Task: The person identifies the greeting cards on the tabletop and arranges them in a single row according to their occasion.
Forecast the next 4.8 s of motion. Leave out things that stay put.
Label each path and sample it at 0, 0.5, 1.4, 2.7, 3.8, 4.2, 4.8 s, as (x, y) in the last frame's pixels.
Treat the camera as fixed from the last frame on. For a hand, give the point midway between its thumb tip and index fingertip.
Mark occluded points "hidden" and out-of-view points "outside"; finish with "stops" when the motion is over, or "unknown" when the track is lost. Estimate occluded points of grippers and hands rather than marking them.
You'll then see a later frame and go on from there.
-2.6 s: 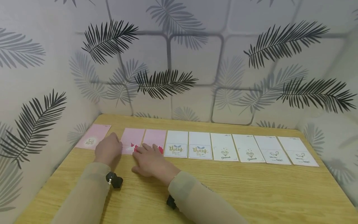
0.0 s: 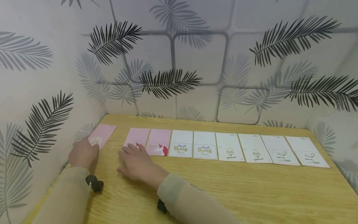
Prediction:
pink card with round gold emblem: (101, 136) (101, 137) (104, 130) (110, 129) (111, 135) (111, 138) (112, 138)
left hand: (98, 142) (99, 143) (97, 134) (102, 134) (104, 141) (104, 142) (105, 144)
right hand: (125, 157) (126, 155) (126, 147) (121, 146) (119, 154) (118, 159) (116, 160)

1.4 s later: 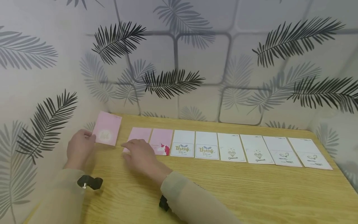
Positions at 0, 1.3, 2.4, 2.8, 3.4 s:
pink card with round gold emblem: (107, 129) (112, 128) (113, 134) (114, 137) (115, 138)
left hand: (100, 133) (105, 133) (107, 140) (107, 141) (108, 143)
right hand: (129, 147) (123, 145) (122, 153) (120, 158) (119, 159)

